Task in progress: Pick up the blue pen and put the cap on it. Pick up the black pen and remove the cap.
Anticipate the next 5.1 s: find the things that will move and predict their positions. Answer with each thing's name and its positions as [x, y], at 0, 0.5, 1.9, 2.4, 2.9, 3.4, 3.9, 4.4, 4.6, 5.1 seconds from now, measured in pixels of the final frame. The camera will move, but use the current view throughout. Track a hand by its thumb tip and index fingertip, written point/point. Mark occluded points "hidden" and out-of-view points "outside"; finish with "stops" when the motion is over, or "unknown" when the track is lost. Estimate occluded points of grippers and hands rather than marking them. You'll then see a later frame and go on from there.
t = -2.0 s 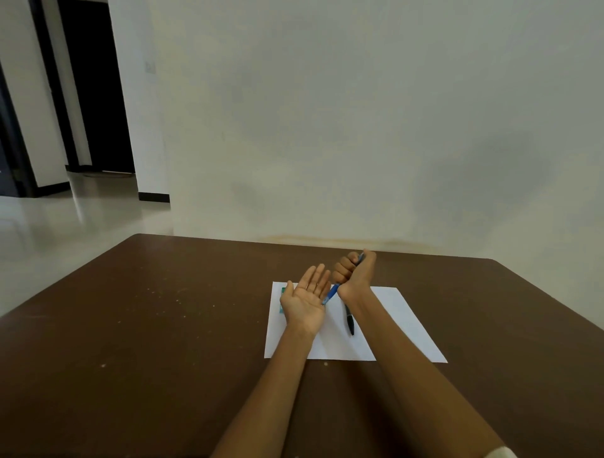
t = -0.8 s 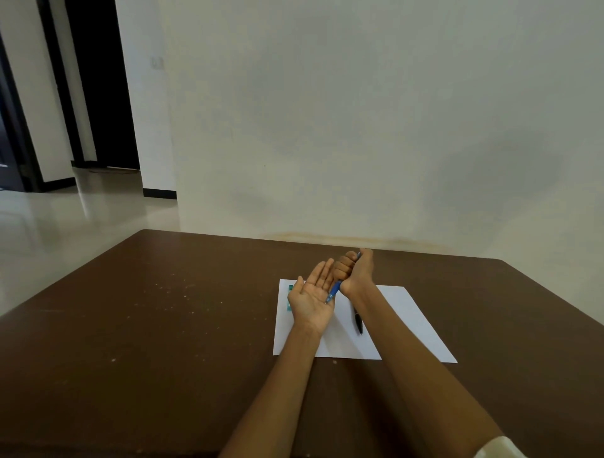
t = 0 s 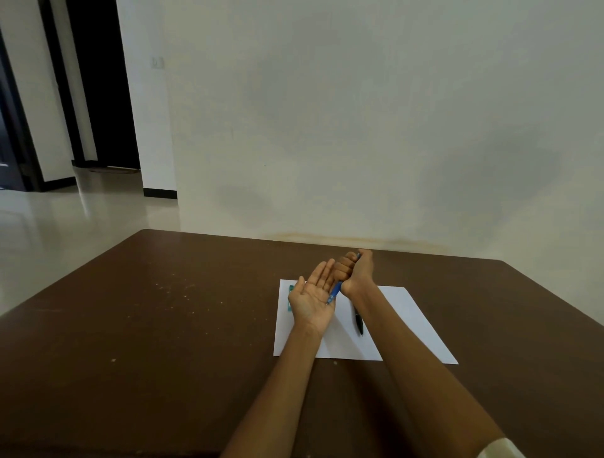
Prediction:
blue pen: [343, 280] [343, 280] [416, 319] [415, 315] stops
black pen: [359, 318] [359, 318] [359, 318] [359, 318] [348, 306] [329, 297] [338, 305] [342, 307] stops
small black pen cap: hidden hidden [355, 290] [348, 285] [341, 279] [323, 270] [334, 271] [343, 274] [345, 275] [347, 279]
left hand: [302, 277]/[325, 268] [303, 278]/[326, 268] [385, 279]/[391, 293] [356, 275]/[355, 275] [327, 283]/[325, 283] [330, 277]/[333, 278] [339, 280]/[342, 281] [348, 284]/[350, 286] [348, 284]/[352, 288] [351, 289]/[353, 291]
right hand: [353, 253]/[357, 264] [356, 250]/[358, 264] [396, 288]/[401, 298] [372, 282]/[381, 292] [342, 290]/[339, 292] [328, 279]/[323, 281] [328, 267]/[332, 271] [342, 272]/[339, 276] [341, 272]/[342, 277] [343, 277]/[345, 281]

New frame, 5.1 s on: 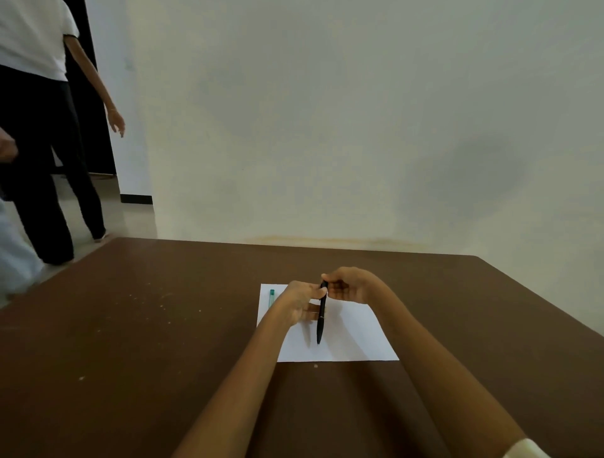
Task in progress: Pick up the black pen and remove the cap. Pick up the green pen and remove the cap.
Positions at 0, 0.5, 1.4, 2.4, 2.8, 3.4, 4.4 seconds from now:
black pen: [322, 313] [320, 313] [316, 315] [314, 315] [310, 318] [313, 317] [321, 323]
small black pen cap: [325, 281] [332, 279] hidden hidden hidden hidden [347, 295]
left hand: [329, 291]/[330, 293] [324, 291]/[327, 291] [322, 291]/[322, 291] [318, 295]/[319, 293] [314, 298]/[313, 298] [310, 296]/[307, 297] [278, 294]/[261, 291]
right hand: [321, 279]/[323, 283] [327, 276]/[329, 281] [345, 294]/[354, 293] [332, 285]/[334, 292] [324, 288]/[329, 291] [310, 310]/[304, 304] [305, 289]/[302, 291]

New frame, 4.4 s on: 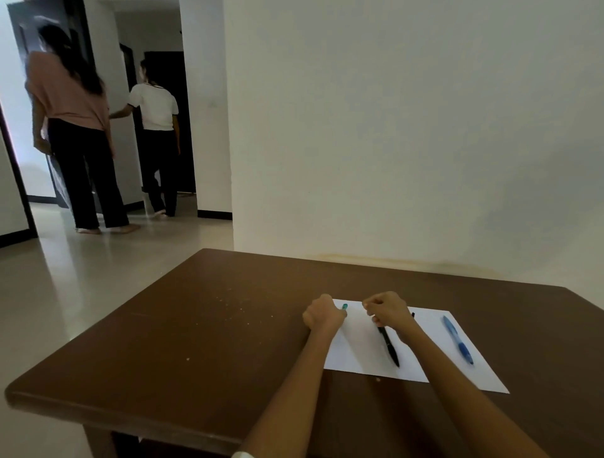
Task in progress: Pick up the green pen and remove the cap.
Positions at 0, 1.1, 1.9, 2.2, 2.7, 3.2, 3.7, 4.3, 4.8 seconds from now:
green translucent pen-like tube: [343, 311] [329, 322] [329, 320] [330, 308] [348, 306] [352, 304] [345, 310] [366, 303] [374, 302]
left hand: [344, 308]/[328, 304] [336, 319]/[332, 316] [336, 321]/[332, 318] [336, 305]/[332, 304] [342, 296]/[339, 299] [326, 297]/[343, 296] [319, 307]/[341, 299] [342, 311]/[336, 298] [366, 332]/[349, 299]
right hand: [370, 306]/[367, 307] [336, 304]/[336, 310] [335, 300]/[338, 305] [342, 294]/[340, 303] [350, 307]/[349, 311] [362, 298]/[356, 301] [353, 289]/[348, 296] [373, 296]/[368, 300] [382, 297]/[376, 299]

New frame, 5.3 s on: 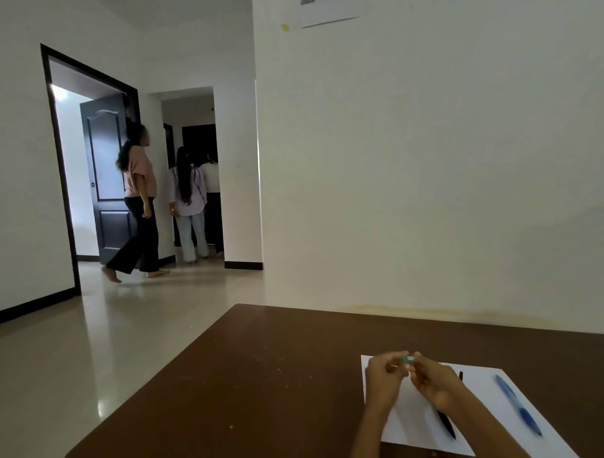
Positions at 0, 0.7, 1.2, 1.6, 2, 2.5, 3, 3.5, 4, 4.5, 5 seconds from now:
green translucent pen-like tube: [409, 360] [372, 354] [367, 365] [370, 372] [373, 372] [377, 380] [378, 381] [373, 379] [377, 385] [385, 392] [385, 392]
left hand: [407, 368]/[412, 354] [366, 350]/[363, 345] [371, 360]/[365, 352] [374, 357]/[374, 352] [375, 359]/[372, 352] [379, 367]/[377, 360] [379, 364]/[377, 360] [366, 371]/[362, 362] [392, 406]/[385, 389] [394, 414]/[389, 400] [389, 415]/[384, 402]
right hand: [414, 357]/[409, 363] [385, 362]/[384, 368] [384, 348]/[387, 351] [373, 346]/[370, 342] [376, 347]/[374, 344] [379, 354]/[378, 353] [379, 357]/[377, 355] [377, 364]/[379, 367] [395, 377]/[394, 373] [403, 401]/[397, 395] [398, 397]/[395, 396]

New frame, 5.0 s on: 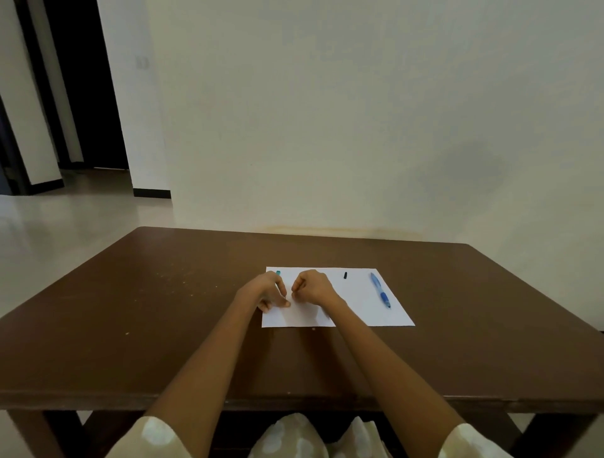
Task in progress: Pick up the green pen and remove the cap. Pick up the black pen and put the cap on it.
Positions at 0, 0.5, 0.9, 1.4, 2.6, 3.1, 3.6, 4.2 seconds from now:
black pen: [328, 303] [328, 303] [328, 303] [328, 303] [316, 258] [312, 257] stops
left hand: [287, 306]/[283, 296] [290, 305]/[285, 292] [297, 292]/[290, 283] [331, 277]/[316, 280] [324, 255]/[320, 249] [319, 257]/[317, 249] stops
right hand: [294, 292]/[292, 291] [284, 292]/[296, 289] [295, 282]/[301, 286] [341, 275]/[338, 279] [332, 238]/[330, 240] [327, 242]/[324, 243] [328, 236]/[325, 238] [324, 241]/[321, 242]

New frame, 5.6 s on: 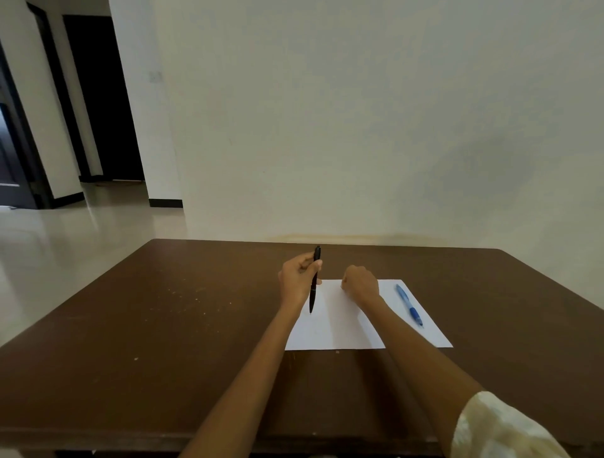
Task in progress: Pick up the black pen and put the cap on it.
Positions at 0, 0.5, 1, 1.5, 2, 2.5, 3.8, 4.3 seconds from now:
black pen: [314, 280] [317, 282] [317, 265] [315, 282] [331, 282] [333, 284] [325, 286] [330, 291]
small black pen cap: [369, 288] [369, 288] [369, 288] [369, 288] [369, 288] [363, 281] [337, 256] [338, 257]
left hand: [318, 262]/[318, 254] [325, 263]/[324, 255] [325, 262]/[323, 254] [326, 264]/[324, 258] [333, 261]/[333, 262] [334, 262]/[333, 264] [337, 266]/[333, 268] [338, 266]/[336, 267]
right hand: [348, 279]/[347, 285] [329, 241]/[324, 242] [325, 243]/[320, 246] [326, 250]/[320, 251] [373, 273]/[368, 271] [367, 276]/[363, 275] [334, 246]/[335, 251] [334, 247]/[336, 257]

